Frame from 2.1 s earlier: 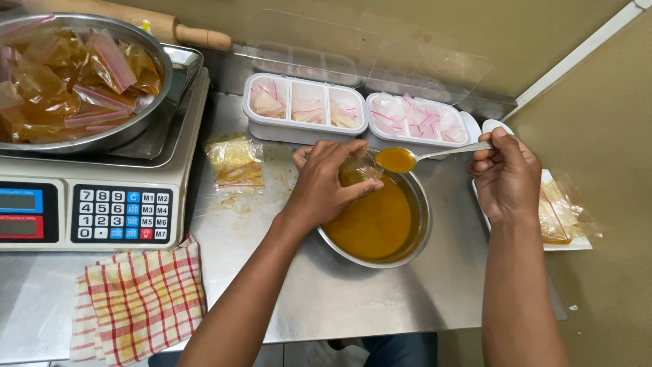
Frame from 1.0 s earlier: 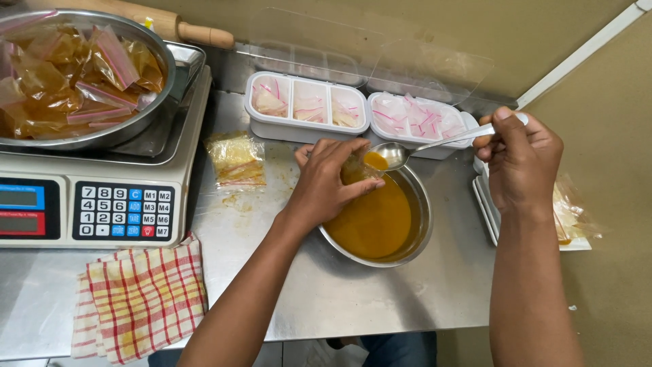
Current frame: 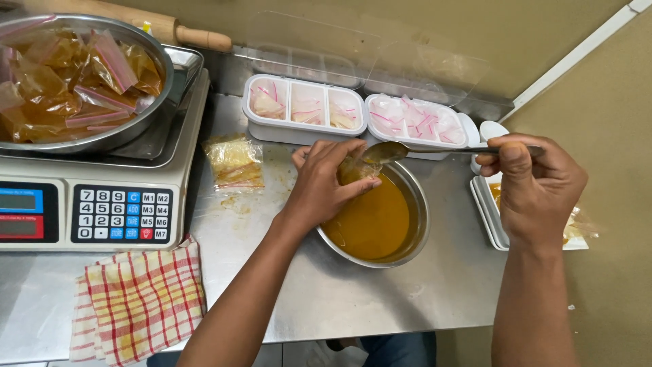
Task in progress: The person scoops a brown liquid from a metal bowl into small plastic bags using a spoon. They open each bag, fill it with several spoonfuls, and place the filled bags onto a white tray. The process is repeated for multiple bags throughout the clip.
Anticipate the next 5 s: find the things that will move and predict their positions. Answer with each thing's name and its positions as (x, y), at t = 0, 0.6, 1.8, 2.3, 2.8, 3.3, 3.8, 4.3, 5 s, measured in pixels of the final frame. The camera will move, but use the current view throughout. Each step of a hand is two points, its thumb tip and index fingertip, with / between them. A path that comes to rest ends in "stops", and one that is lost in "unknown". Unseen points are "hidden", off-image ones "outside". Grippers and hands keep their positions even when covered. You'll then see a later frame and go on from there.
metal spoon: (444, 150) (450, 154) (412, 192) (410, 196) (409, 196) (425, 196) stops
small clear zip bag: (357, 171) (358, 170) (359, 167) (358, 168) (358, 167) (361, 166) (362, 165) (372, 175) (378, 176)
left hand: (377, 184)/(366, 146) (377, 184)/(365, 146) (375, 182)/(362, 141) (376, 182)/(361, 141) (375, 182)/(361, 141) (378, 181)/(362, 140) (379, 181)/(360, 137) (375, 168)/(368, 152) (372, 165)/(374, 159)
right hand: (508, 146)/(495, 142) (514, 148)/(496, 151) (440, 177)/(434, 178) (433, 183)/(435, 177) (434, 188)/(441, 179) (367, 199)/(381, 172) (374, 175)/(371, 173) (386, 169)/(384, 168) (392, 168)/(390, 162)

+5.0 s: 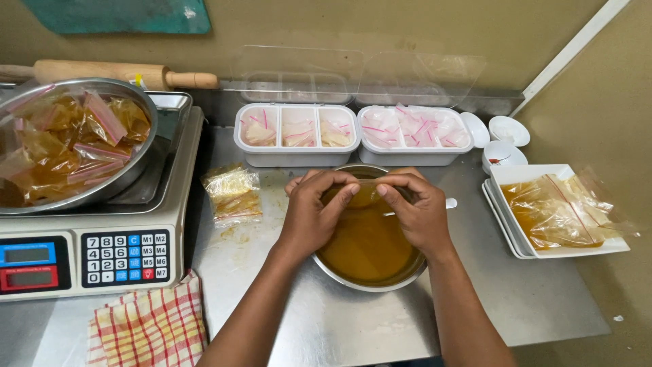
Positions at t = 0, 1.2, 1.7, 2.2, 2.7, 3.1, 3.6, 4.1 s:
small clear zip bag: (365, 197) (366, 201) (380, 195) (554, 166) (534, 196) (546, 203) (541, 203) (550, 209)
left hand: (356, 187)/(358, 180) (360, 194)/(364, 189) (367, 198)/(361, 176) (353, 187)/(354, 175) (351, 187)/(353, 175) (350, 186)/(353, 175) (350, 186)/(353, 175) (364, 207)/(360, 197)
right hand: (379, 186)/(377, 181) (373, 197)/(373, 189) (397, 187)/(397, 184) (584, 153)/(581, 159) (556, 182)/(554, 195) (575, 189)/(571, 197) (562, 182)/(565, 199) (451, 220)/(461, 220)

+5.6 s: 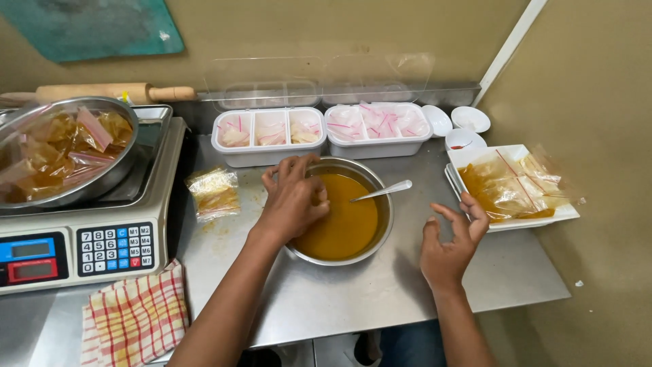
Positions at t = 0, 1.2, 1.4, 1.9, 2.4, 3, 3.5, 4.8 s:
small clear zip bag: (214, 194) (219, 192) (220, 193) (274, 173) (328, 170) (334, 170) (325, 170) (328, 175)
left hand: (320, 204)/(322, 199) (211, 204)/(210, 201) (209, 197)/(208, 198) (273, 171)/(273, 166) (322, 176)/(326, 144) (327, 172)/(331, 166) (324, 181)/(323, 178) (325, 180)/(324, 177)
right hand: (434, 220)/(432, 208) (438, 226)/(432, 222) (437, 226)/(431, 222) (446, 215)/(441, 202) (345, 167)/(339, 158) (347, 165)/(344, 160) (344, 173)/(343, 154) (340, 173)/(332, 168)

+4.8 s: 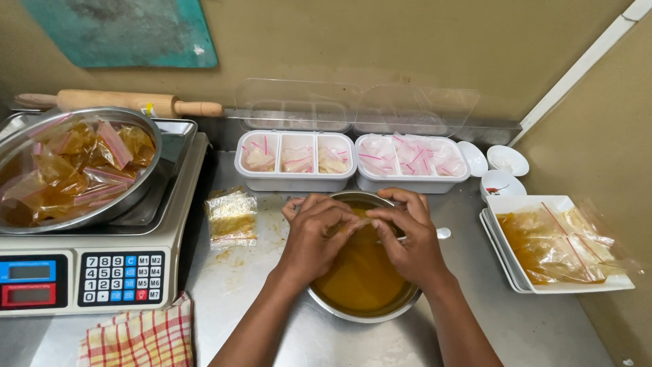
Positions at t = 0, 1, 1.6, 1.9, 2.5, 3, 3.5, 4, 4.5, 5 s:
small clear zip bag: (365, 225) (357, 225) (362, 218) (364, 208) (362, 207) (357, 215) (351, 217) (343, 224) (350, 212) (356, 216)
left hand: (357, 224)/(356, 222) (353, 225)/(353, 219) (360, 234)/(361, 212) (356, 239)/(365, 207) (360, 240)/(370, 205) (357, 242)/(358, 195) (354, 233)/(352, 192) (336, 205)/(341, 201) (347, 226)/(342, 182) (355, 234)/(350, 190)
right hand: (375, 220)/(367, 214) (365, 232)/(360, 227) (371, 227)/(368, 218) (363, 236)/(369, 213) (366, 227)/(368, 219) (361, 237)/(353, 232) (363, 232)/(352, 230) (364, 230)/(353, 230) (366, 226)/(362, 223) (359, 231)/(354, 230)

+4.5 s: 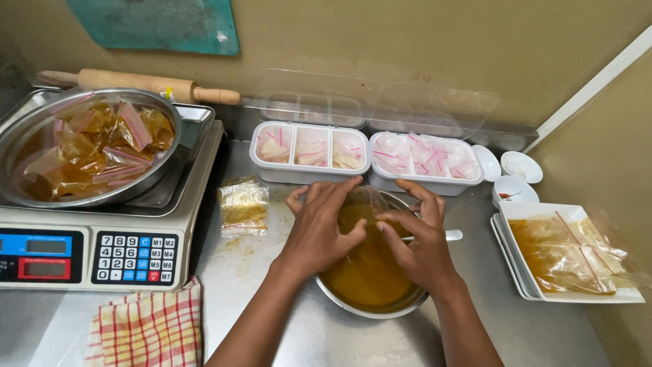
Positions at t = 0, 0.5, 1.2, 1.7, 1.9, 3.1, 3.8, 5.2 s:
metal spoon: (410, 239) (410, 239) (410, 239) (410, 239) (410, 239) (412, 232) (411, 212) (406, 241)
small clear zip bag: (366, 209) (371, 213) (375, 221) (371, 218) (370, 217) (351, 203) stops
left hand: (362, 223)/(359, 178) (368, 231)/(366, 186) (380, 236)/(378, 201) (374, 232)/(369, 196) (376, 232)/(368, 193) (362, 212)/(352, 184) stops
right hand: (381, 224)/(377, 220) (373, 228)/(368, 226) (371, 232)/(373, 211) (369, 235)/(371, 215) (370, 239)/(373, 231) (438, 216)/(443, 222) (432, 202)/(429, 194) (426, 222)/(422, 219)

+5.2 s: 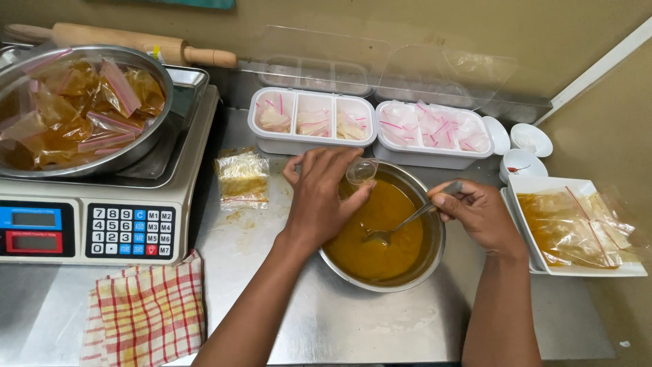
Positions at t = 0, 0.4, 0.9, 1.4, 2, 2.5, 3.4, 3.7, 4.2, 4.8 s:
metal spoon: (414, 216) (428, 173) (397, 188) (406, 214) (424, 175) (425, 195) (430, 178) (427, 173) (423, 171) (408, 183)
right hand: (436, 196)/(431, 194) (458, 170)/(460, 162) (418, 181)/(417, 174) (425, 196)/(422, 193) (456, 170)/(455, 165) (456, 175)/(451, 175) (469, 166)/(467, 161) (461, 164)/(460, 158) (456, 162)/(457, 157) (429, 171)/(427, 166)

